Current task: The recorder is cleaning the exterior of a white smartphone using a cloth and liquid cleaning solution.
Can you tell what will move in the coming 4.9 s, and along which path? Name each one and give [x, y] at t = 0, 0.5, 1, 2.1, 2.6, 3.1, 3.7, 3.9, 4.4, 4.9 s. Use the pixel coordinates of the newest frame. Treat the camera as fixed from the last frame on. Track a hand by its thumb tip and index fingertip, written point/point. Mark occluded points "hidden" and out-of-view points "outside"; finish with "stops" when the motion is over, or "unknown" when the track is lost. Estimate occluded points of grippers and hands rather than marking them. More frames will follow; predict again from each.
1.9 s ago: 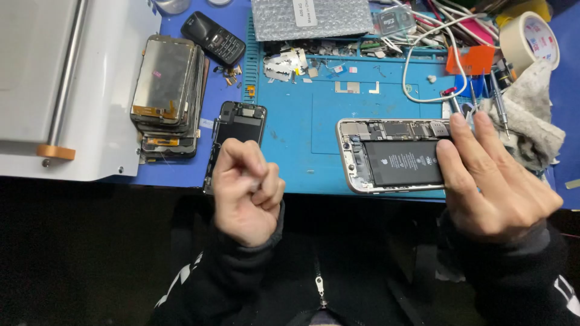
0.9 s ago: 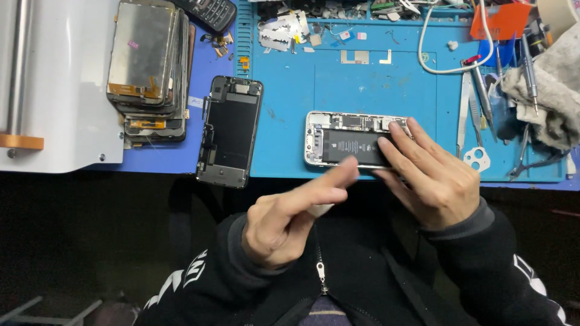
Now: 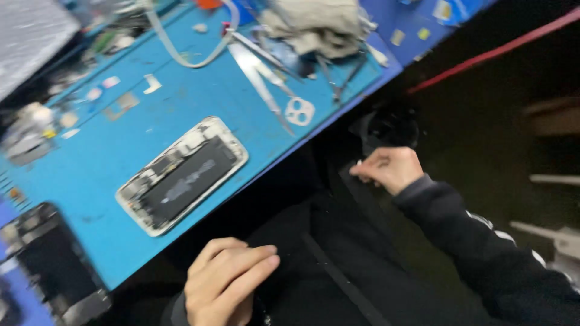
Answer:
roll of masking tape: hidden hidden hidden hidden hidden [223, 165] [179, 204] [159, 207] [169, 194] [159, 210]
left hand: [266, 274]/[273, 254] [291, 251]/[302, 233] [281, 252]/[298, 229] [270, 257]/[286, 236] [265, 274]/[269, 256] [164, 311]/[137, 310] [75, 266]/[3, 239] [92, 281]/[24, 272] [130, 268]/[93, 272] [113, 280]/[63, 284]
right hand: [358, 169]/[363, 170] [425, 158]/[424, 157] [413, 122]/[418, 120] outside unknown

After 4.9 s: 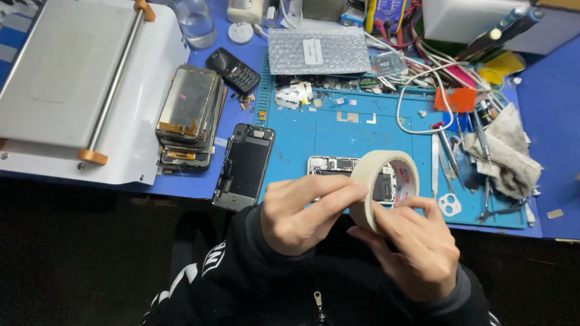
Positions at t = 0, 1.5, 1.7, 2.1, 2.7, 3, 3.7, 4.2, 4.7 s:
roll of masking tape: [385, 188] [407, 198] [417, 198] [407, 202] [401, 218] [390, 221] [387, 213] [393, 201] [420, 198]
strip of masking tape: hidden [369, 202] [366, 198] [368, 198] [342, 242] [356, 245] [354, 231] [323, 219] [290, 206]
left hand: [343, 203]/[358, 185] [358, 198]/[348, 191] [350, 193]/[342, 182] [373, 237]/[348, 161] [347, 247]/[322, 219] [347, 247]/[349, 231] [352, 232]/[341, 227] [350, 225]/[349, 210] [291, 190]/[283, 188]
right hand: [357, 228]/[369, 202] [382, 204]/[399, 181] [388, 202]/[396, 189] [378, 208]/[390, 197] [372, 243]/[367, 224] [370, 243]/[363, 230] [367, 226]/[361, 213] [375, 221]/[367, 210] [413, 243]/[381, 226]

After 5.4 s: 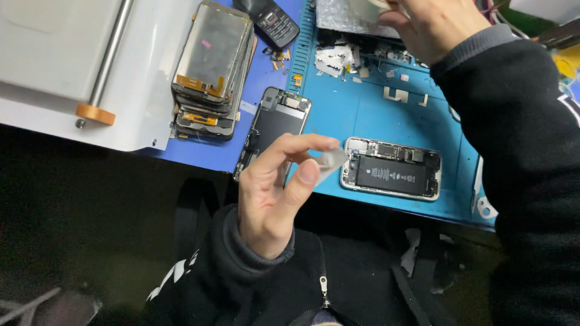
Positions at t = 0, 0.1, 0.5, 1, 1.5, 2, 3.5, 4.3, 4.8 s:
roll of masking tape: [370, 7] [375, 12] [382, 20] stops
strip of masking tape: [330, 163] [329, 160] [345, 163] [390, 180] [371, 174] [362, 172] [359, 170] [360, 166] [357, 174]
left hand: [313, 166]/[328, 149] [315, 165]/[328, 147] [326, 161]/[345, 148] [347, 195]/[342, 141] [328, 210]/[344, 195] [343, 211]/[363, 187] [350, 230]/[349, 194] [343, 231]/[353, 194] [346, 227]/[356, 195]
right hand: [383, 22]/[390, 7] [385, 26]/[390, 7] [382, 148]/[371, 109] [414, 166]/[435, 118] [386, 163]/[397, 136] [376, 167]/[386, 142] [360, 167]/[369, 153] [383, 189]/[375, 156] [386, 176]/[374, 142]

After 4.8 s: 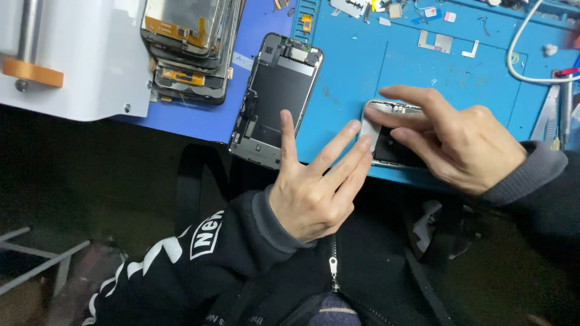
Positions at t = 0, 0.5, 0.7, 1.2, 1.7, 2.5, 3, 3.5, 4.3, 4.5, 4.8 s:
white smartphone with screen removed: [415, 139] [415, 139] [415, 139] [415, 139] [415, 139] [431, 139] [435, 143] [505, 153] [526, 176] [541, 174] outside
strip of masking tape: [369, 129] [368, 129] [369, 127] [370, 121] [370, 121] [375, 131] [372, 143] [498, 84] [560, 111] [577, 104] outside
left hand: [352, 191]/[365, 155] [351, 184]/[364, 153] [351, 184]/[368, 149] [356, 180]/[369, 144] [366, 182]/[379, 135] [382, 166]/[412, 77] [392, 127]/[400, 101] outside outside unknown
right hand: [404, 132]/[393, 89] [407, 139]/[393, 71] [405, 149]/[389, 77] [457, 122]/[459, 57] [536, 155]/[561, 116] [452, 153]/[460, 100] [452, 153]/[455, 126] [543, 177]/[514, 145] outside/[495, 146] outside/[498, 145] outside/[547, 136]

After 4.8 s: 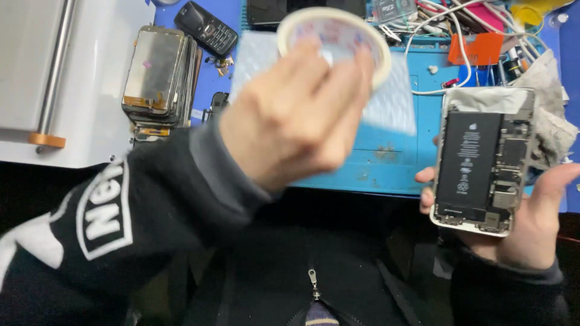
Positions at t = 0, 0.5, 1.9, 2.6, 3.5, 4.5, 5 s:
white smartphone with screen removed: [483, 161] [507, 162] [436, 160] [352, 177] [349, 175] [357, 174] [350, 159]
roll of masking tape: [333, 50] [341, 176] [298, 20] hidden hidden outside outside
strip of masking tape: [490, 101] [513, 101] [436, 116] hidden hidden hidden hidden
bubble wrap pouch: [331, 86] [342, 179] [341, 167] stops
dirty white cloth: [548, 110] [548, 110] [548, 110] [548, 110] [548, 110] [548, 110] [575, 137]
left hand: [323, 91]/[350, 50] [337, 210]/[355, 181] [297, 30]/[290, 19] [258, 198]/[266, 181] [313, 198]/[302, 146] [318, 200]/[316, 149] [323, 200]/[333, 164]
right hand: [577, 167]/[447, 141] outside/[471, 134] [480, 171]/[422, 142] [348, 208]/[348, 146] [415, 204]/[413, 160] [560, 123]/[568, 105] unknown

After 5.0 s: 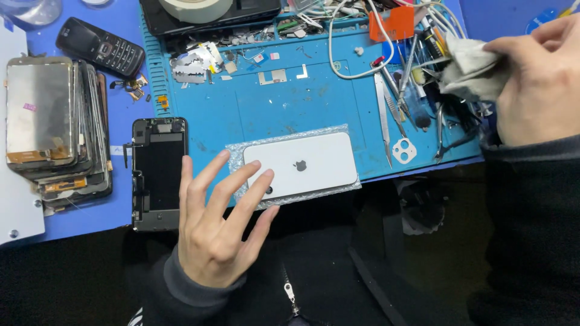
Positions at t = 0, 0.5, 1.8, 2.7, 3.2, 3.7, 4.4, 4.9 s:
dirty white cloth: [467, 103] [524, 134] outside [141, 294] [136, 311] outside [148, 316] [198, 292]
clear spray bottle: [34, 10] [34, 10] [34, 10] [164, 214] outside outside [220, 249] outside
left hand: [270, 209]/[269, 172] [349, 253]/[336, 158] outside outside/[121, 306] outside outside outside outside/[160, 322]

